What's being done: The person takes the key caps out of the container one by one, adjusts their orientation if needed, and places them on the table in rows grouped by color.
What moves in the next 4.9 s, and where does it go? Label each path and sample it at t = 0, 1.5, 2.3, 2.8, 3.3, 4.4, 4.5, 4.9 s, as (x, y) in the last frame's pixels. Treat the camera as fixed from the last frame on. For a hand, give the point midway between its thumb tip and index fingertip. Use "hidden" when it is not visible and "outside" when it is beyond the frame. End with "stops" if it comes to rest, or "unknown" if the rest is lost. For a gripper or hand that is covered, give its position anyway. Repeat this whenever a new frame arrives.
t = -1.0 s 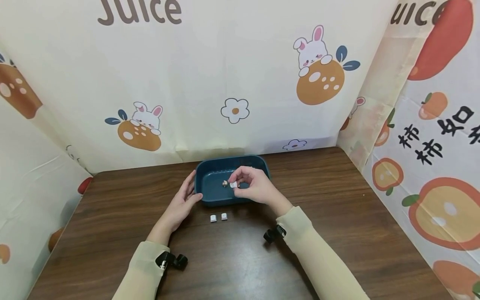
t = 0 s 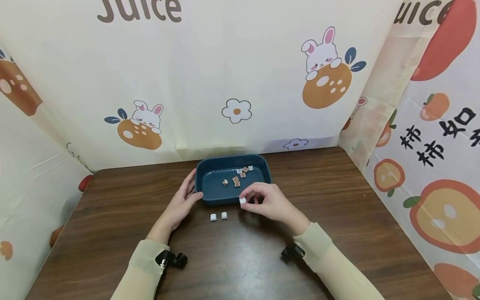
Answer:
white keycap: (242, 201) (224, 200) stops
right hand: (240, 204) (221, 202) (221, 200) stops

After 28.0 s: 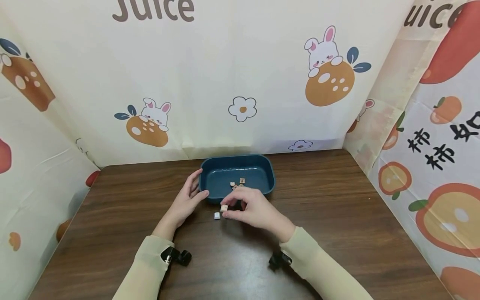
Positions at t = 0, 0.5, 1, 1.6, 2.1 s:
beige keycap: (224, 208) (220, 222) (217, 227) stops
right hand: (222, 211) (218, 226) (214, 230) stops

